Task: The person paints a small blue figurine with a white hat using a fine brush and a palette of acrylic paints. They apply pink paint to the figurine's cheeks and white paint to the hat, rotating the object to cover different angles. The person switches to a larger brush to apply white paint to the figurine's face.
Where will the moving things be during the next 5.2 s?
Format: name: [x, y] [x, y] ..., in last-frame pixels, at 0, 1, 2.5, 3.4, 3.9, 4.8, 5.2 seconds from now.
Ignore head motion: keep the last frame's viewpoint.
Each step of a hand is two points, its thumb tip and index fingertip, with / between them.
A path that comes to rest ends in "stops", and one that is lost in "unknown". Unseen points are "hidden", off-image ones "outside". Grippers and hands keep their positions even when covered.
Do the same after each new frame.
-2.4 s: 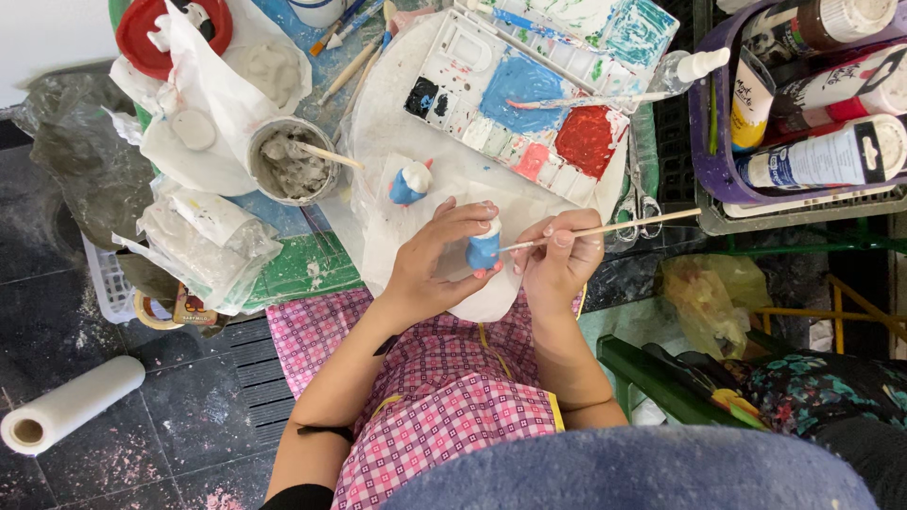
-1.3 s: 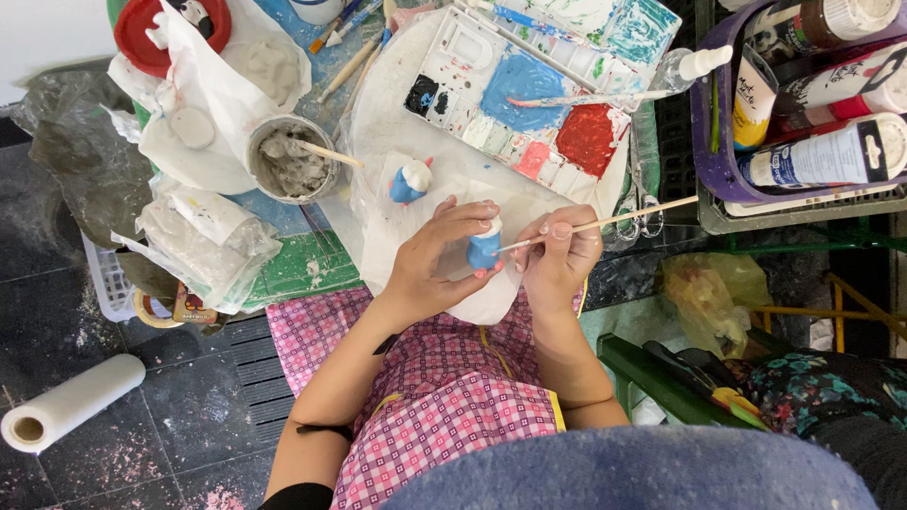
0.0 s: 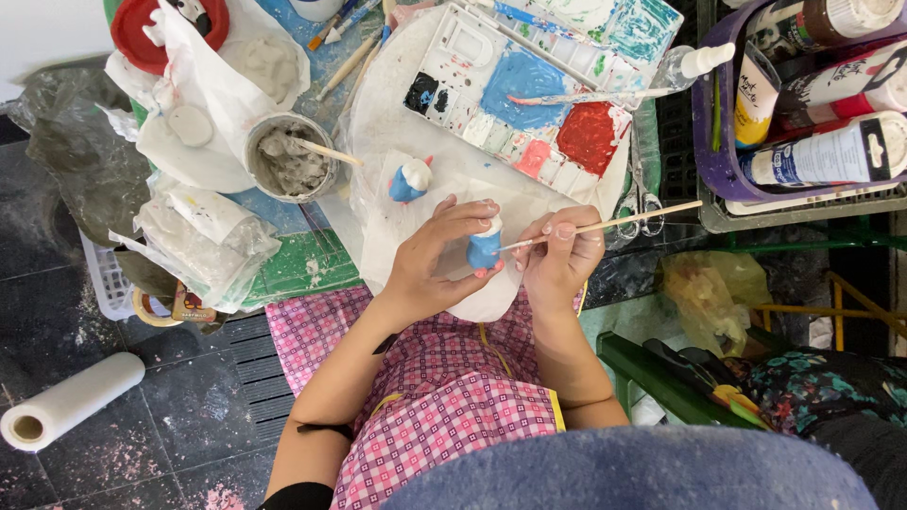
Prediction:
fine wooden-handled paintbrush: [598, 227] [598, 245] [595, 241] [607, 241] stops
right hand: [567, 224]/[554, 228] [563, 244]/[553, 238] [562, 236]/[551, 237] [577, 212]/[581, 204] [587, 214]/[577, 216] [590, 209]/[578, 211] [582, 207]/[577, 213]

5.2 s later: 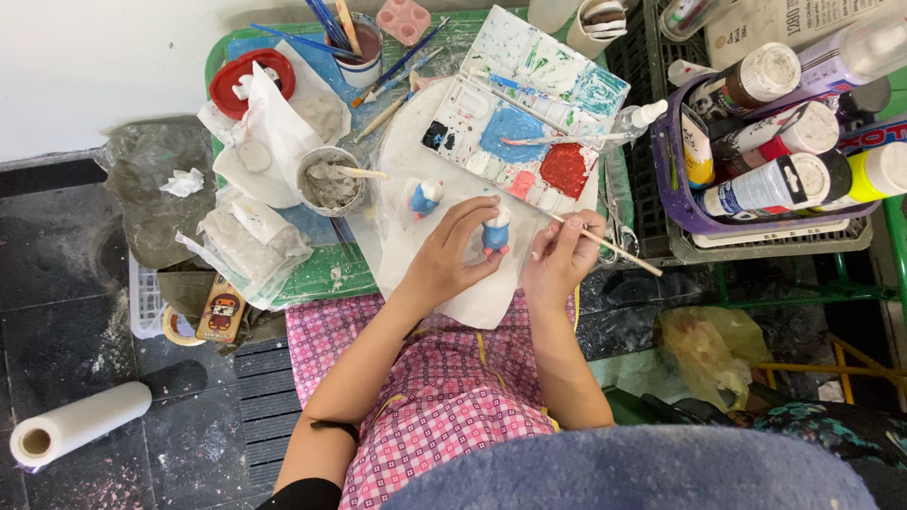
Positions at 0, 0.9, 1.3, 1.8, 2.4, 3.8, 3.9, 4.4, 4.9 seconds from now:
fine wooden-handled paintbrush: [601, 242] [589, 225] [583, 221] [582, 220] [588, 220] [589, 230] [589, 229] [588, 225] [595, 234]
right hand: [578, 218]/[573, 224] [549, 212]/[542, 223] [543, 209]/[539, 221] [540, 209]/[535, 220] [552, 207]/[544, 221] [548, 213]/[545, 225] [553, 213]/[547, 225] [551, 210]/[546, 221] [568, 220]/[561, 229]

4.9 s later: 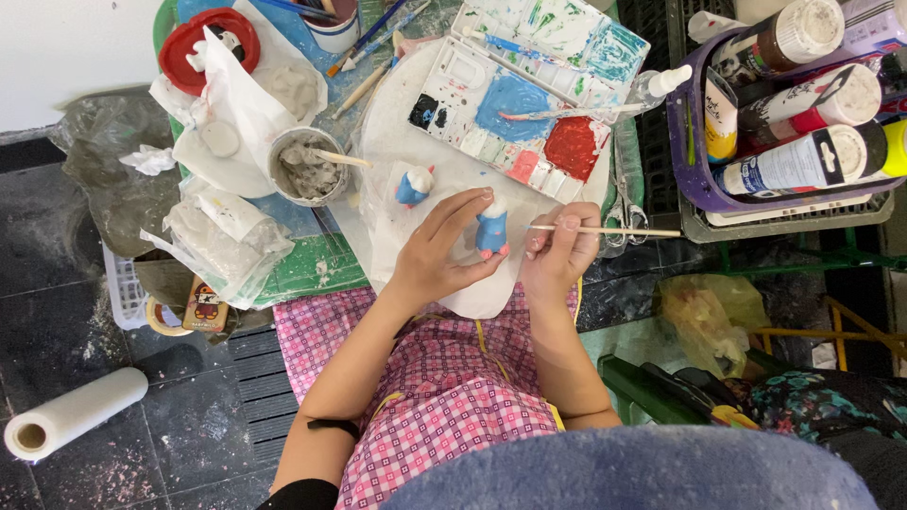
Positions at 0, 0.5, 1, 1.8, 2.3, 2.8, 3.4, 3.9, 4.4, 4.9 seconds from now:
fine wooden-handled paintbrush: [601, 229] [598, 237] [594, 261] [603, 248] [606, 256] [626, 229] [601, 242] [594, 234] [595, 235] [605, 240]
left hand: [501, 254]/[485, 199] [500, 254]/[483, 205] [502, 257]/[490, 210] [498, 256]/[493, 213] [500, 255]/[489, 211] [501, 257]/[480, 207] [498, 260]/[462, 217] stops
right hand: [572, 215]/[564, 223] [553, 219]/[551, 225] [526, 231]/[538, 231] [538, 229]/[546, 227] [543, 230]/[551, 229] [598, 213]/[593, 220] [569, 215]/[577, 212] [551, 229]/[547, 237] [546, 227]/[544, 234] [562, 230]/[557, 239]

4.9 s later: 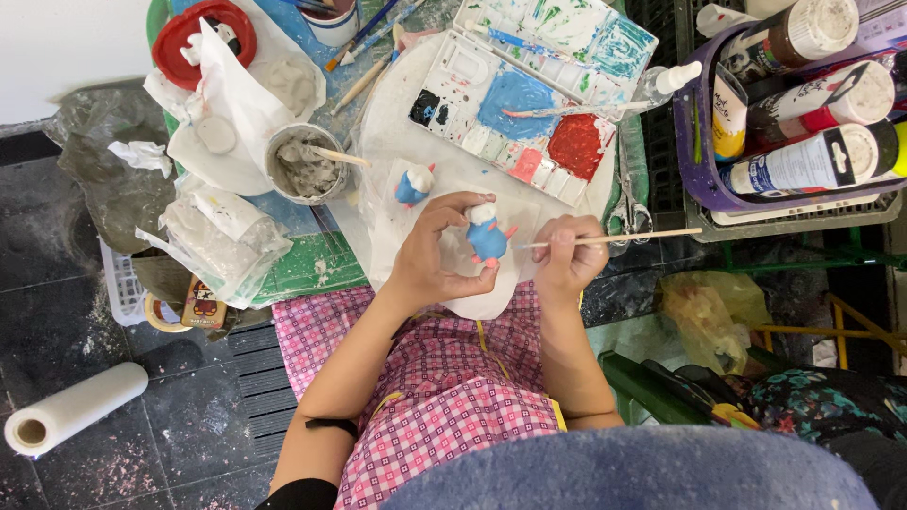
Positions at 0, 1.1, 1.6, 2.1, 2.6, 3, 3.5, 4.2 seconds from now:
fine wooden-handled paintbrush: [608, 238] [610, 247] [598, 234] [595, 228] [600, 224] [590, 192] stops
left hand: [497, 262]/[462, 218] [498, 256]/[469, 216] [499, 253]/[477, 208] [499, 254]/[477, 209] [498, 253]/[481, 206] stops
right hand: [564, 228]/[559, 237] [562, 237]/[559, 241] [547, 224]/[544, 232] [541, 220]/[540, 231] [564, 214]/[556, 227] [543, 202]/[538, 225] [535, 198]/[531, 227] [535, 200]/[530, 225]

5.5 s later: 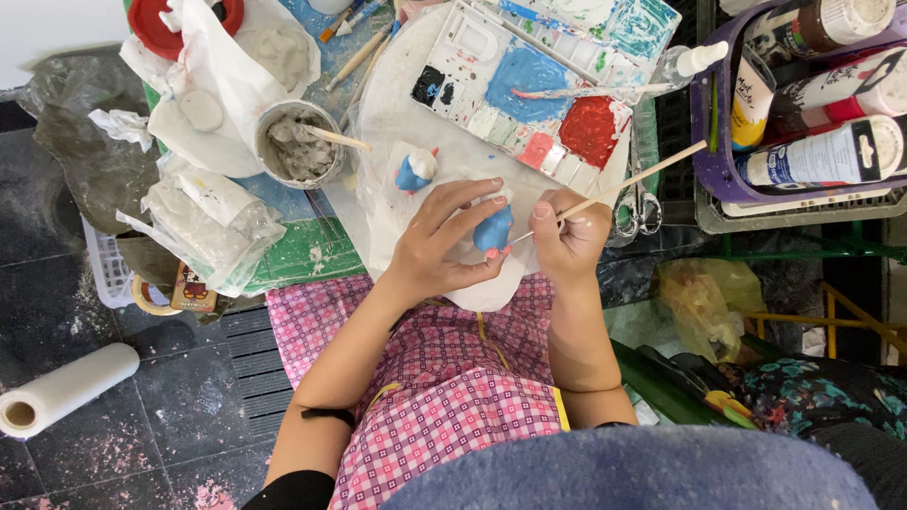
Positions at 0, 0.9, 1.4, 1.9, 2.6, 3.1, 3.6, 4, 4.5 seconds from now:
fine wooden-handled paintbrush: [607, 194] [594, 191] [592, 193] [600, 202] [634, 198] [612, 211] [610, 254] [592, 260] [595, 264]
right hand: [539, 202]/[546, 233] [521, 205]/[535, 226] [516, 207]/[536, 228] [522, 207]/[541, 228] [577, 195]/[567, 223] [544, 204]/[549, 232] [558, 243]/[555, 239] [534, 241]/[536, 244] [534, 239]/[537, 243]

